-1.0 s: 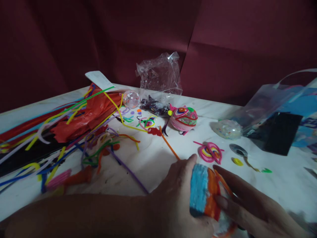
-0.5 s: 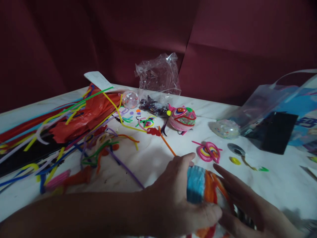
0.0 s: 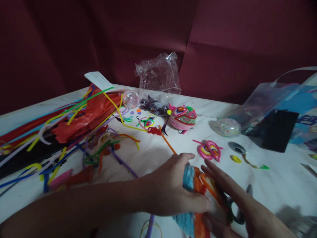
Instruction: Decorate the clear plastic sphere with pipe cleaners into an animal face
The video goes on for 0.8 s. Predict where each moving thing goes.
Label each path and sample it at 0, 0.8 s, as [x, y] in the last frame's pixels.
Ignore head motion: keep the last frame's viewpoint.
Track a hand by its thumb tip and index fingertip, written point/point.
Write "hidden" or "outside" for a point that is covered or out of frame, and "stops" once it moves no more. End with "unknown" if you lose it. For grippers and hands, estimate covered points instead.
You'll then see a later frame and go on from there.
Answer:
clear plastic sphere wrapped in blue, orange and red pipe cleaners: [201, 200] [194, 196]
left hand: [214, 210]/[192, 156] [196, 188]/[184, 154]
right hand: [213, 203]/[209, 162] [207, 200]/[209, 164]

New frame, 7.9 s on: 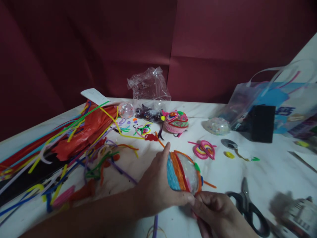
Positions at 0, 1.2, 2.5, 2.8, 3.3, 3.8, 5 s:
clear plastic sphere wrapped in blue, orange and red pipe cleaners: [182, 176] [179, 174] [180, 183] [183, 186] [183, 183] [179, 183] [175, 182]
left hand: [189, 198]/[167, 144] [187, 182]/[165, 144] [185, 198]/[170, 145] [188, 203]/[174, 145] [185, 200]/[174, 149] [177, 209]/[168, 149] [174, 197]/[162, 153]

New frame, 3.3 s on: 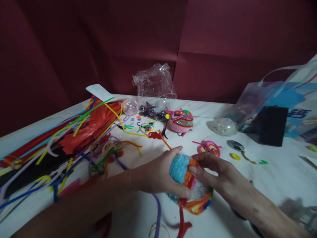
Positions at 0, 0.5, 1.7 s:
clear plastic sphere wrapped in blue, orange and red pipe cleaners: [189, 182] [185, 182] [180, 180]
left hand: [191, 199]/[179, 147] [182, 207]/[173, 148] [180, 196]/[167, 151]
right hand: [190, 166]/[189, 165] [186, 170]/[181, 160] [187, 167]/[182, 162]

